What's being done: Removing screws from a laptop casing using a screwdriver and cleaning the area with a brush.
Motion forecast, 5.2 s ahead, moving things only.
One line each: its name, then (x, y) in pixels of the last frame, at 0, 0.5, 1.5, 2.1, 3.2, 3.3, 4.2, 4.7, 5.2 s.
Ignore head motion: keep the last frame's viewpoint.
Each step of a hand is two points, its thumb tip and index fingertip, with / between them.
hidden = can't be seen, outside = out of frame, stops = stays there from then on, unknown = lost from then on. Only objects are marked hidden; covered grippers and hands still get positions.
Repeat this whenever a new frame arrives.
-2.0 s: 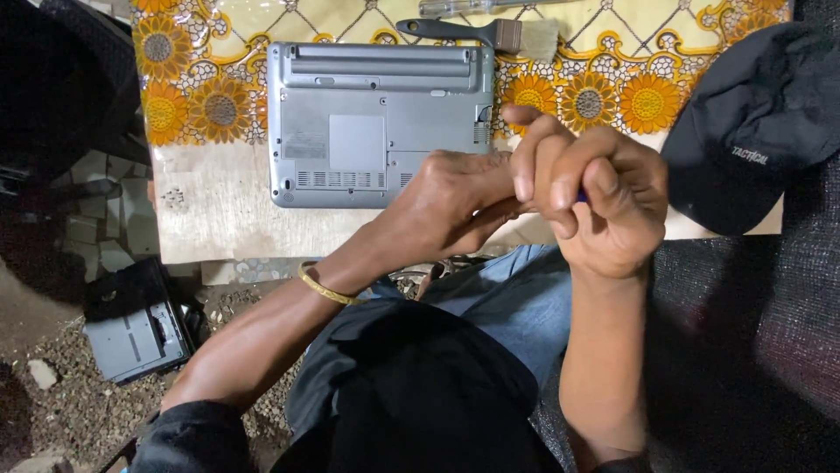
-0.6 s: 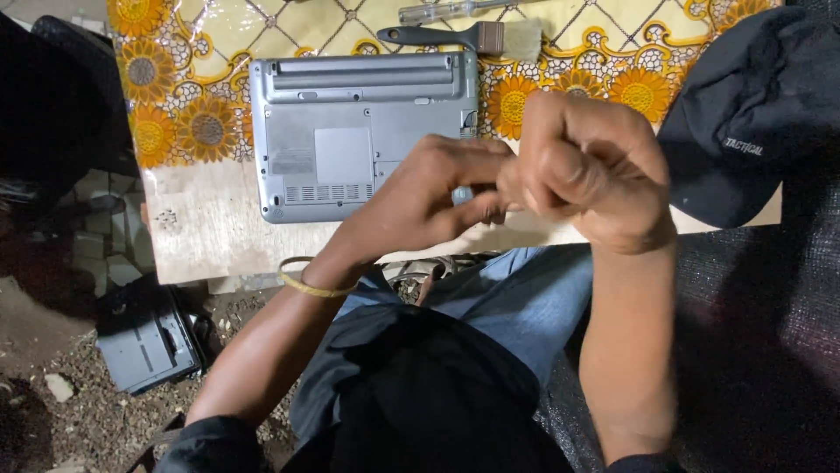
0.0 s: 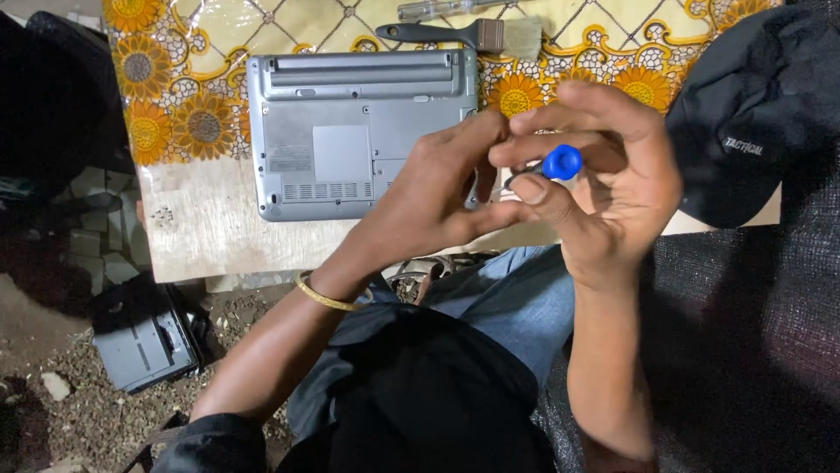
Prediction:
blue-capped black screwdriver: (535, 173) (523, 176) (514, 172) (507, 174) (520, 162) (519, 161) (548, 155) (537, 150) (535, 148)
left hand: (532, 218)/(514, 164) (521, 196)/(502, 155) (509, 196)/(485, 170) (528, 217)/(493, 152) (500, 193)/(507, 168) (501, 192)/(505, 170) (532, 185)/(527, 172) (523, 184)/(521, 159) (519, 182)/(528, 144)
right hand: (515, 180)/(579, 89) (504, 183)/(562, 109) (497, 186)/(559, 83) (498, 188)/(551, 86) (496, 179)/(556, 79) (496, 179)/(555, 80) (556, 162)/(566, 96) (516, 163)/(560, 121) (515, 163)/(555, 118)

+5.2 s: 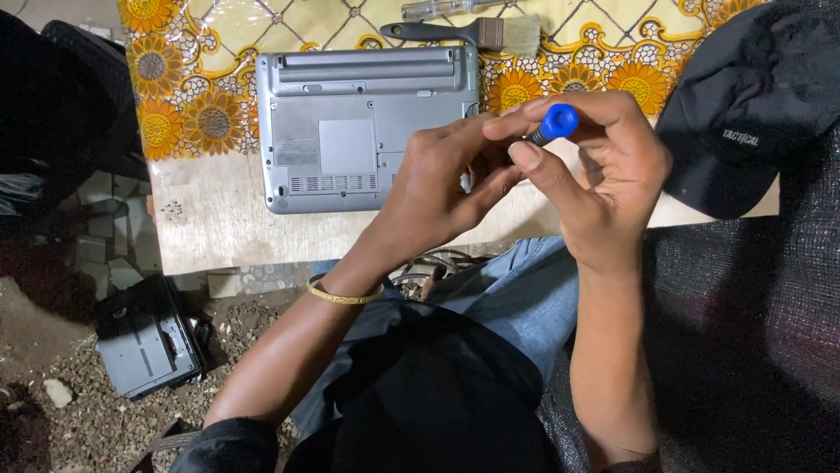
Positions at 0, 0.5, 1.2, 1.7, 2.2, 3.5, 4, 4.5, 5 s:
blue-capped black screwdriver: (533, 139) (519, 154) (524, 153) (523, 153) (536, 147) (531, 137) (486, 143) (505, 155) (517, 157)
left hand: (518, 174)/(526, 137) (516, 188)/(519, 155) (520, 179)/(498, 152) (511, 177)/(493, 156) (519, 179)/(515, 155) (514, 172)/(515, 147) (476, 186)/(493, 145) (505, 185)/(502, 137) (501, 187)/(494, 172)
right hand: (515, 153)/(551, 108) (510, 169)/(508, 124) (499, 170)/(513, 123) (496, 171)/(510, 122) (507, 167)/(528, 109) (514, 152)/(531, 109) (464, 159)/(465, 133) (492, 173)/(507, 126) (489, 175)/(500, 143)

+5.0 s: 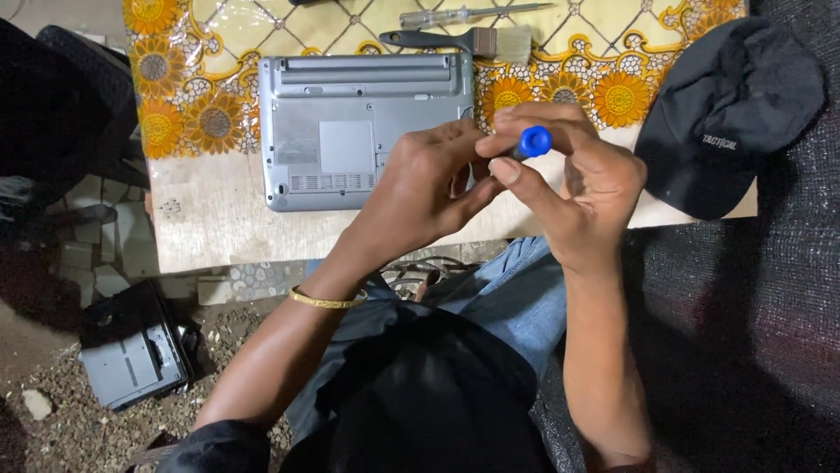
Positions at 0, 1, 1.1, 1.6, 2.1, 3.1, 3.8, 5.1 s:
blue-capped black screwdriver: (516, 154) (516, 152) (522, 150) (522, 150) (518, 148) (511, 155) (507, 154) (472, 134)
left hand: (500, 183)/(494, 169) (494, 184)/(495, 168) (499, 183)/(501, 165) (502, 184)/(506, 163) (504, 185)/(521, 145) (495, 180)/(497, 147) (487, 184)/(492, 163) (487, 157)/(468, 153)
right hand: (491, 169)/(502, 140) (495, 162)/(504, 132) (500, 162)/(510, 132) (501, 162)/(513, 128) (501, 164)/(501, 113) (486, 172)/(494, 134) (491, 174)/(500, 127) (486, 181)/(489, 175)

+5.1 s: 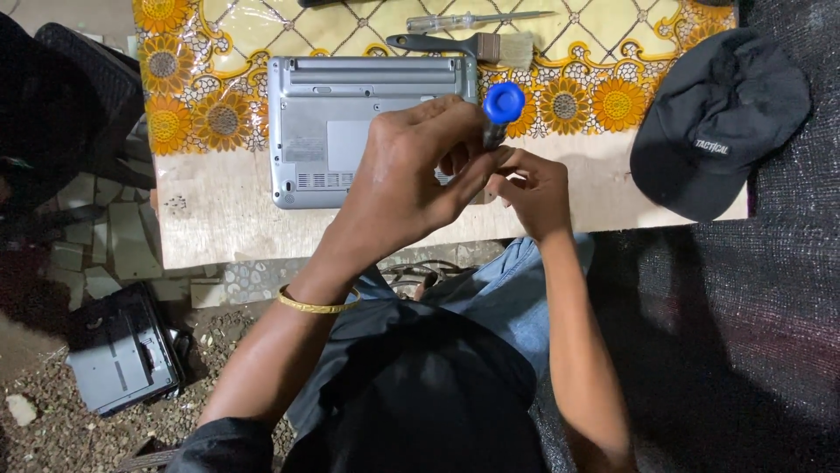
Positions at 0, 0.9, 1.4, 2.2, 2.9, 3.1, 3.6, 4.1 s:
blue-capped black screwdriver: (492, 135) (350, 140) (244, 210) (201, 231) (224, 233) (223, 236) (222, 238) (216, 241)
long gray-handled screwdriver: hidden outside outside outside (610, 127) (606, 132) (611, 161) (619, 168)
left hand: (505, 158)/(488, 154) (385, 157)/(376, 147) (281, 213)/(268, 198) (237, 234)/(227, 223) (261, 233)/(254, 227) (262, 233)/(254, 228) (260, 236)/(251, 231) (247, 247)/(237, 231)
right hand: (492, 184)/(495, 179) (554, 68)/(560, 50) (673, 5)/outside outside (611, 137)/(616, 128) (611, 150)/(615, 144) (628, 173)/(622, 166) (639, 198)/(650, 185)

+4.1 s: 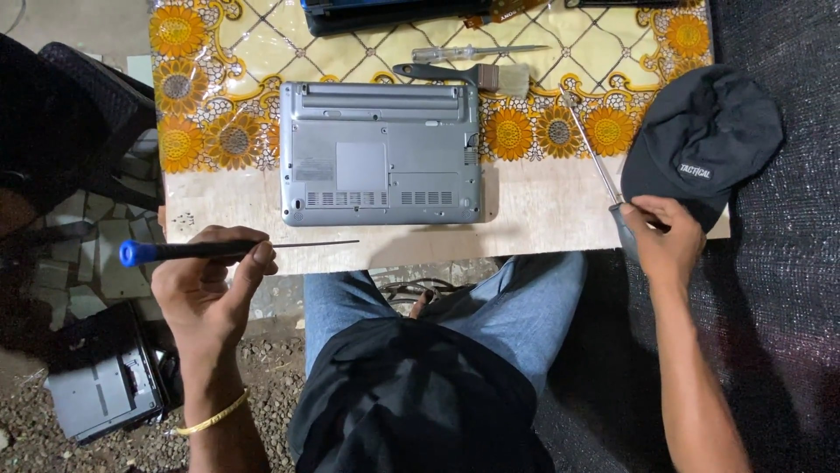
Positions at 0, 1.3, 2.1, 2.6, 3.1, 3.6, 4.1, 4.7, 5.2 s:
blue-capped black screwdriver: (239, 248) (225, 248) (218, 253) (283, 160) (344, 127) (346, 136) (384, 219) (359, 225) (362, 141)
long gray-handled screwdriver: (610, 188) (642, 235) (621, 179) (619, 172) stops
left hand: (269, 254)/(259, 239) (251, 249)/(237, 236) (247, 252)/(237, 242) (322, 177)/(318, 162) (366, 136)/(365, 148) (366, 142)/(370, 152) (395, 221)/(403, 206) (380, 216)/(382, 216) (381, 147)/(381, 167)
right hand: (627, 215)/(637, 204) (651, 280)/(655, 251) (623, 226)/(646, 213) (654, 221)/(658, 224) (460, 196)/(483, 177) stops

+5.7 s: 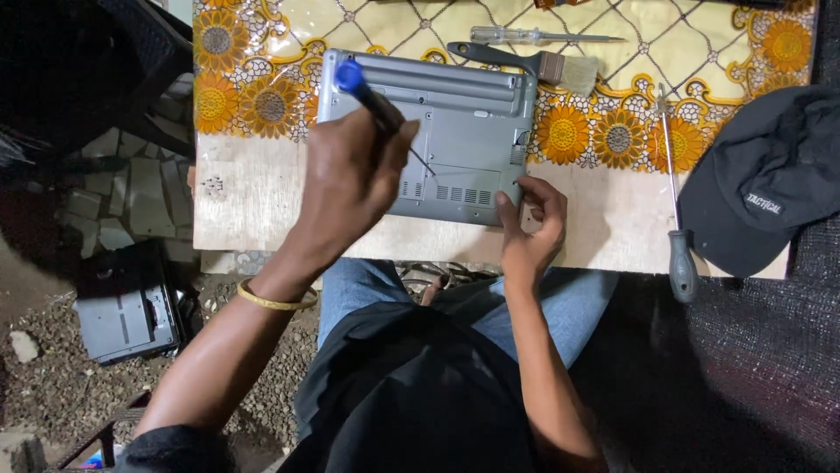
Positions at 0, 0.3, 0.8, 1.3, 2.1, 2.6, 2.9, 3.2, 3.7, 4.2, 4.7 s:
blue-capped black screwdriver: (386, 116) (339, 122) (375, 164) (441, 142) (425, 101) (450, 112) (445, 98) (432, 99) (438, 107) (455, 120) (460, 124)
left hand: (410, 129)/(401, 154) (368, 118)/(371, 146) (406, 164)/(397, 188) (444, 154)/(444, 153) (451, 123)/(446, 48) (455, 141)/(463, 112) (459, 126)/(436, 104) (450, 123)/(410, 112) (450, 142)/(448, 130) (461, 167)/(466, 90) (460, 157)/(426, 127)
right hand: (497, 194)/(522, 181) (495, 194)/(519, 181) (499, 193)/(521, 181) (427, 101)/(423, 91) (421, 71)/(431, 52) (491, 67)/(459, 77) (423, 91)/(444, 59) (409, 110)/outside (411, 116)/(433, 73) (431, 132)/(439, 92) (426, 135)/(439, 97)

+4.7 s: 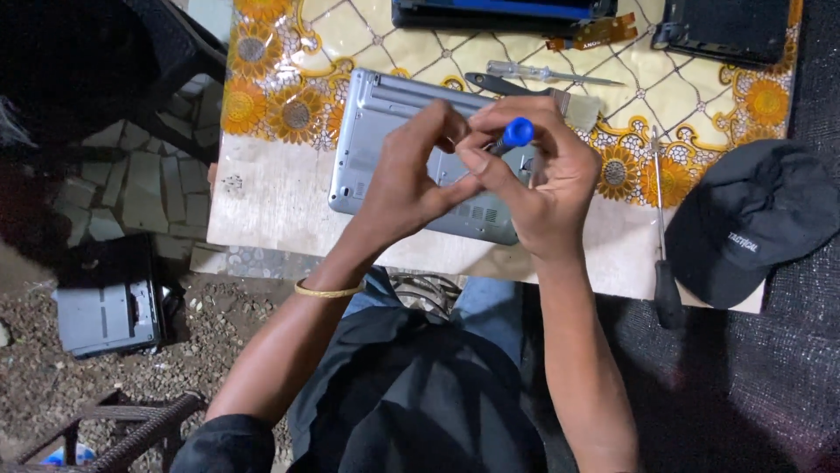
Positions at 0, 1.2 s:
blue-capped black screwdriver: (496, 148) (487, 126)
left hand: (490, 177)/(463, 148) (487, 173)/(488, 121)
right hand: (465, 155)/(483, 123) (471, 135)/(476, 96)

